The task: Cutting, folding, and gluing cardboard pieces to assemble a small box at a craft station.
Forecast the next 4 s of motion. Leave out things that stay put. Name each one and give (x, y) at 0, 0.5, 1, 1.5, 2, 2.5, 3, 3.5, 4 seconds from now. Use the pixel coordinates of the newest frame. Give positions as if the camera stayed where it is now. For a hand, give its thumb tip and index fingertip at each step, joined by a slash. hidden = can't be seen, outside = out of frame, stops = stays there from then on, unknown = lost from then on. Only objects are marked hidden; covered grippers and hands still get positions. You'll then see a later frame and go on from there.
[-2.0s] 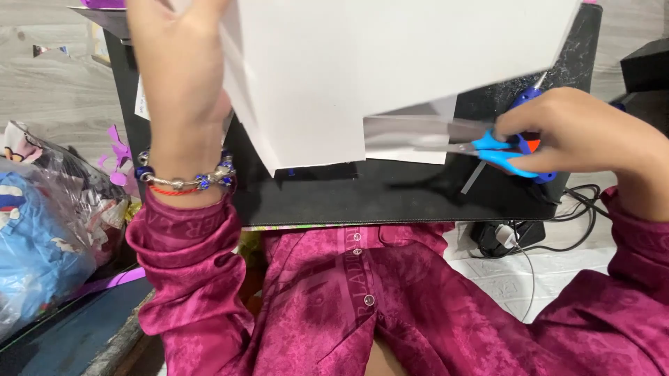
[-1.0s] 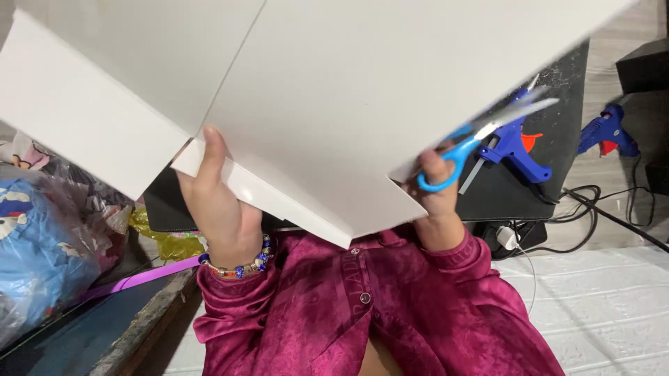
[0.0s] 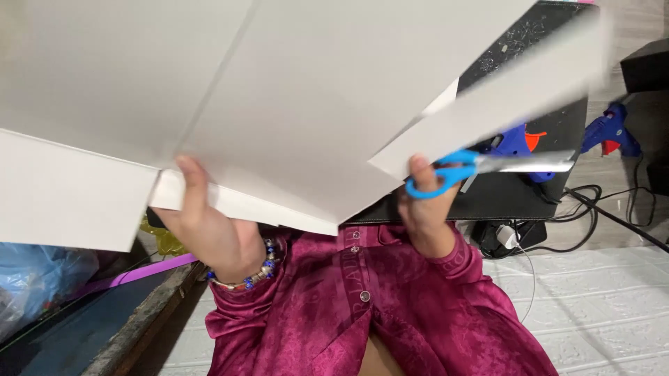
large white cardboard sheet: (209, 104) (107, 121) (46, 131) (67, 128) stops
narrow cardboard strip with printed back: (491, 99) (494, 93) (366, 134) (366, 134) (366, 134) (366, 134) (366, 134) (366, 134) (387, 161)
blue-handled scissors: (476, 165) (503, 147) (418, 163) (326, 185) (327, 185) (241, 152) stops
blue hot glue gun with glue stick: (514, 142) (514, 142) (514, 142) (514, 142) (514, 142) (514, 142) outside (525, 139) (514, 142)
right hand: (415, 157)/(441, 136) (446, 153)/(462, 132) (397, 184)/(405, 174) (338, 205)/(360, 185) (315, 223)/(303, 222) (501, 164)/(517, 132) (662, 162)/(655, 132) (518, 167)/(523, 137) (377, 197)/(366, 166)

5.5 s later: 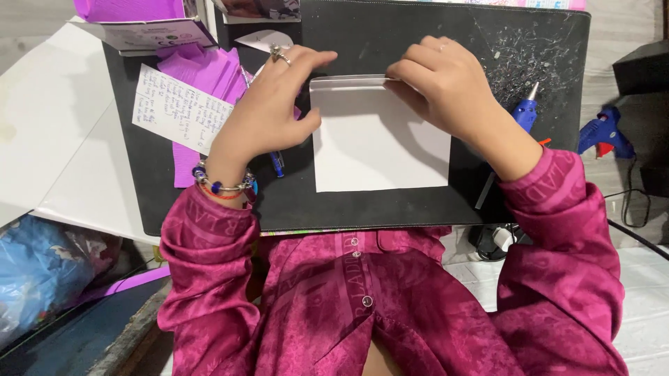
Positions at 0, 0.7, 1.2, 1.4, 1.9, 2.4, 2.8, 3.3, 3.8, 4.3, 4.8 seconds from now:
narrow cardboard strip with printed back: (382, 81) (396, 78) (393, 76) (391, 74) (388, 79) (385, 73) (385, 72) (385, 73) (392, 98) (398, 113) (404, 95)
white cardboard panel with flap: (382, 134) (380, 135) (383, 133) (383, 132) (383, 133) (382, 130) (382, 129) (382, 130) (382, 138) (386, 146) (380, 160)
left hand: (315, 107)/(334, 55) (311, 80)/(328, 63) (314, 79)/(325, 68) (311, 79)/(323, 70) (317, 96)/(316, 56) (314, 73)/(312, 70) (316, 74)/(321, 64) (311, 71)/(319, 63) (317, 75)/(318, 87) (307, 78)/(317, 100) (320, 97)/(310, 97)
right hand: (386, 74)/(397, 75) (380, 138)/(374, 112) (455, 82)/(456, 59) (455, 76)/(472, 78) (454, 75)/(455, 76) (454, 77)/(448, 71) (457, 72)/(446, 63) (453, 74)/(455, 73) (458, 82)/(449, 84) (461, 88)/(455, 91) (464, 117)/(480, 120)

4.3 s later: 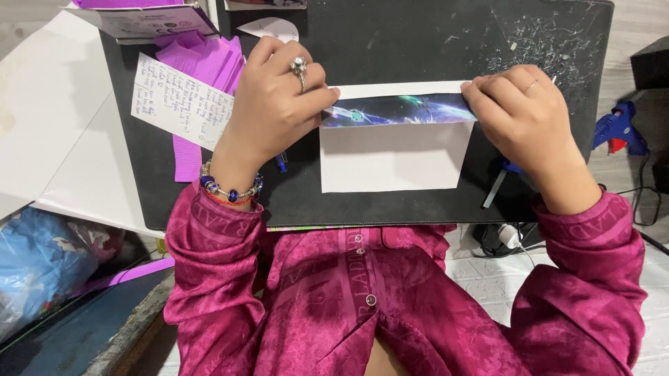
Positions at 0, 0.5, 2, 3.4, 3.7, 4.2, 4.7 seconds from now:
narrow cardboard strip with printed back: (408, 110) (415, 90) (418, 122) (407, 142) (409, 146) (410, 139) (413, 140)
white cardboard panel with flap: (394, 144) (388, 159) (384, 153) (379, 166) stops
left hand: (313, 72)/(323, 95) (326, 91)/(316, 92) (315, 106)/(326, 107) (319, 114)/(342, 109) (305, 110)/(351, 113) stops
right hand: (475, 84)/(469, 87) (477, 114)/(494, 117) (478, 122)/(471, 103) (457, 136)/(435, 131) (460, 137)/(437, 133) (461, 132)/(459, 116) (469, 134)/(466, 120)

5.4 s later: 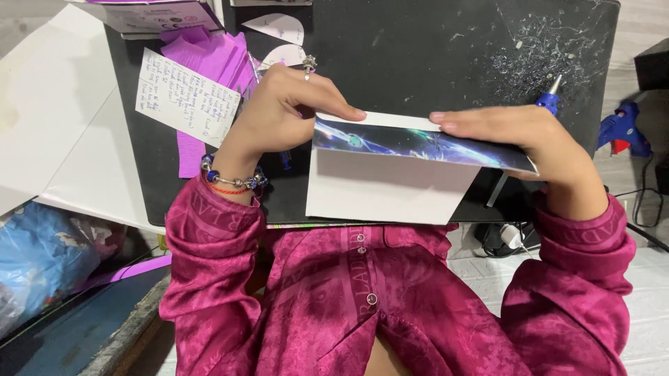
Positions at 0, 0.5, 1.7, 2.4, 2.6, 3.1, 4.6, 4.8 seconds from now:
narrow cardboard strip with printed back: (422, 144) (421, 112) (278, 141) stops
blue hot glue gun with glue stick: (546, 107) (546, 107) (546, 107) (546, 107) (546, 107) (544, 137) (540, 145) (538, 145)
white cardboard panel with flap: (389, 178) (396, 163) (404, 133) (362, 150) (364, 160) (394, 147) (460, 181) (459, 181)
left hand: (306, 114)/(360, 116) (339, 106)/(361, 96) (260, 113)/(206, 75) (345, 236)/(372, 161) (336, 216)/(381, 174) (384, 203)/(395, 137) (443, 264)/(452, 145) (443, 265)/(452, 144)
right hand: (482, 147)/(448, 127) (482, 118)/(475, 99) (502, 96)/(490, 92) (410, 191)/(416, 190) (408, 192)/(416, 195) (541, 177)/(555, 138) (526, 140)/(528, 150) (524, 143)/(526, 150)

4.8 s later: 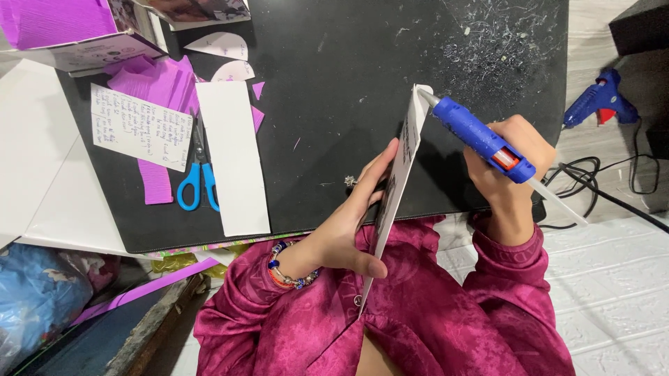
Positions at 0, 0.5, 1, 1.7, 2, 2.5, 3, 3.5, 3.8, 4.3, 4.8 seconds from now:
blue hot glue gun with glue stick: (479, 136) (480, 136) (485, 138) (487, 142) (484, 143) (477, 143) (483, 147) (482, 147) (477, 147) (483, 149) (469, 153)
right hand: (479, 132)/(482, 139) (480, 130)/(485, 139) (488, 128)/(492, 144) (489, 130)/(495, 146) (480, 131)/(491, 148) (476, 131)/(487, 146) (481, 132)/(491, 151) (479, 132)/(492, 150) (476, 133)/(487, 152) (482, 135)/(496, 154) (466, 137)/(483, 158)

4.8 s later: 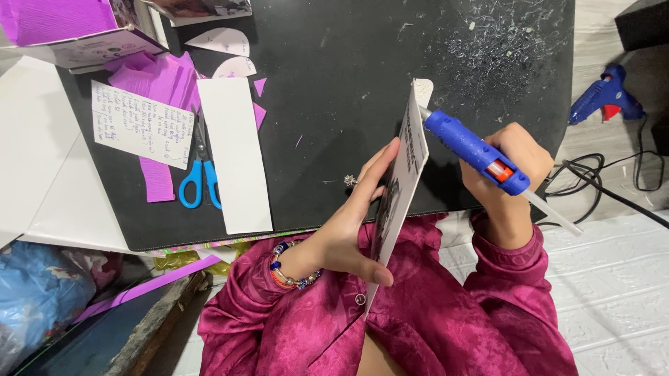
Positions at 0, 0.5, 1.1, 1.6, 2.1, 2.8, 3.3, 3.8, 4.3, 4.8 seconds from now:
blue hot glue gun with glue stick: (474, 149) (486, 150) (475, 157) (474, 157) (476, 162) (476, 170) (462, 179) (470, 178) (460, 181) (458, 186)
right hand: (470, 134)/(487, 155) (486, 134)/(498, 158) (472, 139)/(491, 164) (475, 139)/(492, 166) (478, 146)/(495, 170) (485, 156)/(496, 177) (478, 164)/(480, 184) (479, 165)/(490, 186) (471, 167)/(487, 193) (469, 171)/(487, 195)

